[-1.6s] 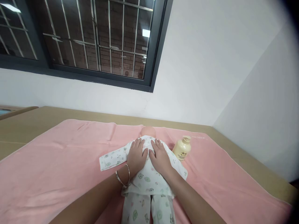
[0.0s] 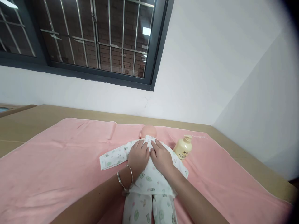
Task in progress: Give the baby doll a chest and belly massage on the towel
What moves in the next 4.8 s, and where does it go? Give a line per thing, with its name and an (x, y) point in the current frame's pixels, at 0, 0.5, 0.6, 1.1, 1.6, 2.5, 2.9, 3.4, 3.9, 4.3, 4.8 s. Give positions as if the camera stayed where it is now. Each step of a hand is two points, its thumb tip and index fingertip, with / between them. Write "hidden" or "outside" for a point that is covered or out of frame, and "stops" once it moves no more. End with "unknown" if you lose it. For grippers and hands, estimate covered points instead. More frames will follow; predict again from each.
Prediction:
left hand: (147, 147)/(149, 143) (147, 148)/(149, 141) (146, 148)/(148, 142) (147, 147)/(148, 140) (146, 147)/(146, 145) (147, 147)/(147, 141) (147, 147)/(147, 139) (145, 145)/(144, 138) (145, 145)/(144, 137) (146, 143)/(143, 133) (169, 127)/(174, 130)
right hand: (153, 149)/(151, 140) (152, 147)/(152, 138) (152, 148)/(153, 140) (152, 145)/(153, 137) (152, 147)/(153, 139) (152, 146)/(153, 139) (152, 146)/(152, 138) (151, 147)/(149, 138) (150, 148)/(150, 139) (176, 142)/(174, 130) (184, 139)/(181, 132)

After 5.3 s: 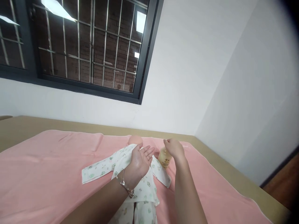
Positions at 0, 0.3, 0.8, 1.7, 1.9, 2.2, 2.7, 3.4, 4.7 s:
left hand: (144, 144)/(150, 145) (130, 140)/(137, 141) (130, 141)/(142, 141) (131, 143)/(146, 143) unknown
right hand: (165, 140)/(165, 147) (165, 141)/(165, 149) (131, 156)/(136, 139) (108, 203)/(124, 152) (122, 188)/(132, 146) (106, 202)/(125, 151) (131, 169)/(138, 139) (128, 173)/(131, 143) (134, 154)/(135, 148)

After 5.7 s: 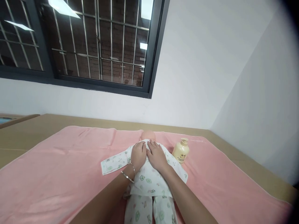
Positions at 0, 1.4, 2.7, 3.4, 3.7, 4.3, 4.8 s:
left hand: (144, 144)/(147, 143) (148, 149)/(147, 143) stops
right hand: (148, 148)/(147, 142) (153, 147)/(153, 143) (154, 150)/(154, 144) (154, 150)/(155, 144) (154, 150)/(154, 144) (153, 151)/(153, 146) (153, 150)/(150, 143)

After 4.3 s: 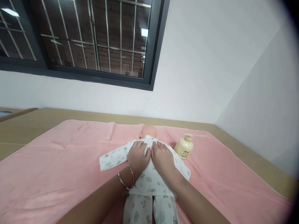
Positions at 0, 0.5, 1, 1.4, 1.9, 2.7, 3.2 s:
left hand: (148, 147)/(148, 145) (148, 147)/(151, 141) (148, 147)/(148, 140) (148, 147)/(148, 139) (148, 147)/(147, 140) (148, 147)/(149, 142) (148, 147)/(147, 139)

